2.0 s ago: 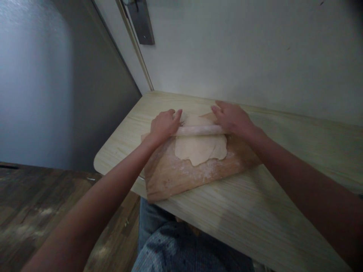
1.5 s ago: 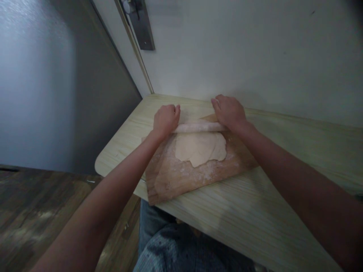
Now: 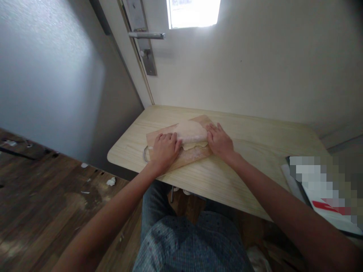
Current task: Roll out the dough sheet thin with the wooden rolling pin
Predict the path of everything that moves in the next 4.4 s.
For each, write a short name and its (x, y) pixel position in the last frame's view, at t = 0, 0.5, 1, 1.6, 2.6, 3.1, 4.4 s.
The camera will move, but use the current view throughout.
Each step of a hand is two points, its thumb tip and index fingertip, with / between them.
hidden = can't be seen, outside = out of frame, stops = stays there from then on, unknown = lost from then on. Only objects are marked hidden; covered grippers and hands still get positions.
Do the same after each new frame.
wooden rolling pin: (193, 138) (190, 133) (189, 130) (189, 126) (191, 130) (191, 134) (188, 129)
left hand: (180, 140)/(177, 138) (179, 130)/(176, 135) (176, 122)/(173, 127) (173, 116)/(172, 121) (179, 124)/(173, 131) (182, 137)/(179, 133) (173, 114)/(172, 120)
right hand: (209, 133)/(206, 127) (207, 125)/(205, 123) (203, 120)/(203, 119) (202, 113)/(201, 111) (204, 121)/(203, 117) (205, 129)/(203, 123) (199, 116)/(201, 114)

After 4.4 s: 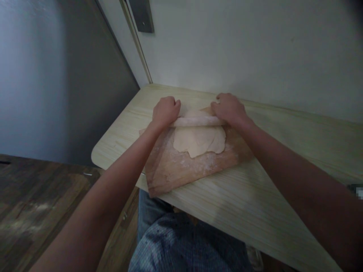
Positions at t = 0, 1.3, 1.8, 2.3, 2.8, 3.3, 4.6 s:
wooden rolling pin: (196, 122) (198, 121) (198, 123) (198, 127) (199, 131) (199, 131) (198, 115)
left hand: (178, 101)/(175, 108) (185, 106)/(181, 111) (198, 112)/(190, 120) (197, 120)/(192, 123) (198, 132)/(193, 121) (198, 129)/(194, 116) (193, 100)/(190, 106)
right hand: (214, 104)/(216, 101) (211, 105)/(209, 107) (203, 111)/(201, 113) (202, 118)/(202, 117) (202, 130)/(201, 121) (202, 125)/(200, 123) (201, 99)/(201, 104)

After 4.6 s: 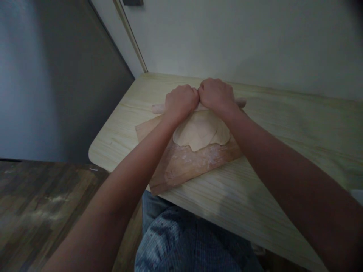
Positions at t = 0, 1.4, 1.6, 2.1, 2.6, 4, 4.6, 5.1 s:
wooden rolling pin: (199, 106) (197, 127) (196, 133) (194, 127) (195, 117) stops
dough sheet: (201, 126) (201, 126) (201, 126) (199, 131) (200, 133) (195, 127) (194, 129) (193, 130)
wooden cutting board: (195, 143) (195, 143) (195, 143) (196, 149) (197, 151) (195, 145) stops
left hand: (193, 88)/(190, 95) (197, 123)/(188, 126) (194, 130)/(186, 129) (184, 120)/(178, 121) (180, 102)/(177, 109) (173, 108)/(169, 113) unknown
right hand: (203, 87)/(203, 93) (202, 122)/(204, 121) (203, 131)/(202, 122) (201, 125)/(196, 116) (202, 99)/(206, 106) (212, 107)/(207, 105) (214, 101)/(212, 97) (210, 109)/(203, 105)

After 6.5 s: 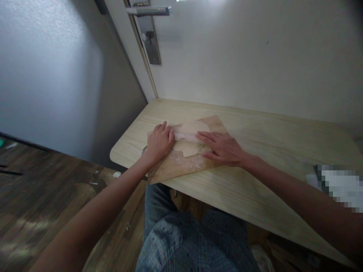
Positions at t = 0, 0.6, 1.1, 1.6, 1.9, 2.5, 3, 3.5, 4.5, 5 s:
wooden rolling pin: (188, 138) (188, 137) (190, 133) (190, 141) (196, 140) (212, 139) (209, 146) (203, 157) (211, 147) (216, 150)
dough sheet: (192, 139) (191, 139) (192, 139) (193, 138) (200, 140) (213, 140) stops
wooden cutting board: (190, 147) (190, 149) (191, 149) (189, 145) (196, 147) (209, 147) stops
left hand: (172, 131)/(171, 131) (173, 132)/(172, 134) (172, 125)/(172, 126) (175, 133)/(176, 130) (182, 127)/(181, 130) (198, 125)/(198, 117) (197, 130)/(196, 126) (190, 149)/(190, 141) (198, 155)/(195, 147) (204, 164)/(203, 157)
right hand: (201, 155)/(196, 137) (200, 137)/(196, 126) (200, 127)/(200, 123) (206, 150)/(203, 139) (213, 152)/(208, 140) (227, 142)/(223, 132) (225, 152)/(220, 140) (218, 174)/(215, 154) (232, 139)/(224, 133) (229, 128)/(230, 117)

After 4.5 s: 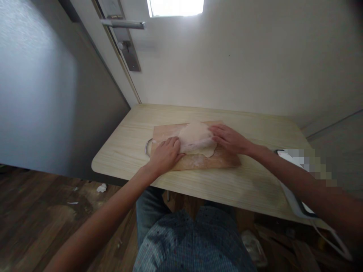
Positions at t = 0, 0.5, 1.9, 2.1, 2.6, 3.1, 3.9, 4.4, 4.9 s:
wooden rolling pin: (195, 145) (200, 147) (210, 157) (214, 159) (201, 147) (202, 151) (204, 156) (198, 136) (195, 138)
left hand: (184, 154)/(181, 147) (190, 162)/(188, 155) (204, 177)/(196, 162) (202, 175)/(198, 166) (192, 149)/(183, 142) (194, 153)/(187, 138) (189, 160)/(189, 148) (180, 143)/(178, 137) (185, 140)/(176, 140)
right hand: (212, 137)/(206, 132) (209, 127)/(209, 117) (225, 136)/(218, 126) (230, 140)/(224, 130) (215, 131)/(213, 121) (220, 139)/(216, 128) (224, 156)/(219, 143) (218, 141)/(215, 137) (206, 142)/(209, 138)

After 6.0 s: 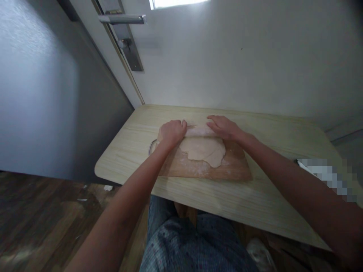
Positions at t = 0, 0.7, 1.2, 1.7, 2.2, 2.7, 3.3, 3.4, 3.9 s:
wooden rolling pin: (198, 131) (199, 139) (204, 138) (204, 139) (203, 137) (204, 133) (204, 141) (204, 142) (202, 139)
left hand: (184, 121)/(179, 128) (187, 135)/(179, 138) (190, 137)/(185, 138) (190, 134)/(185, 137) (190, 128)/(184, 134) (189, 126)/(184, 131) (190, 145)/(182, 143) (189, 146)/(181, 143) (187, 131)/(178, 139)
right hand: (209, 122)/(206, 119) (213, 143)/(216, 139) (216, 144)/(222, 140) (215, 141)/(222, 139) (214, 133)/(220, 134) (215, 128)/(220, 131) (218, 150)/(222, 143) (217, 149)/(222, 143) (212, 135)/(220, 133)

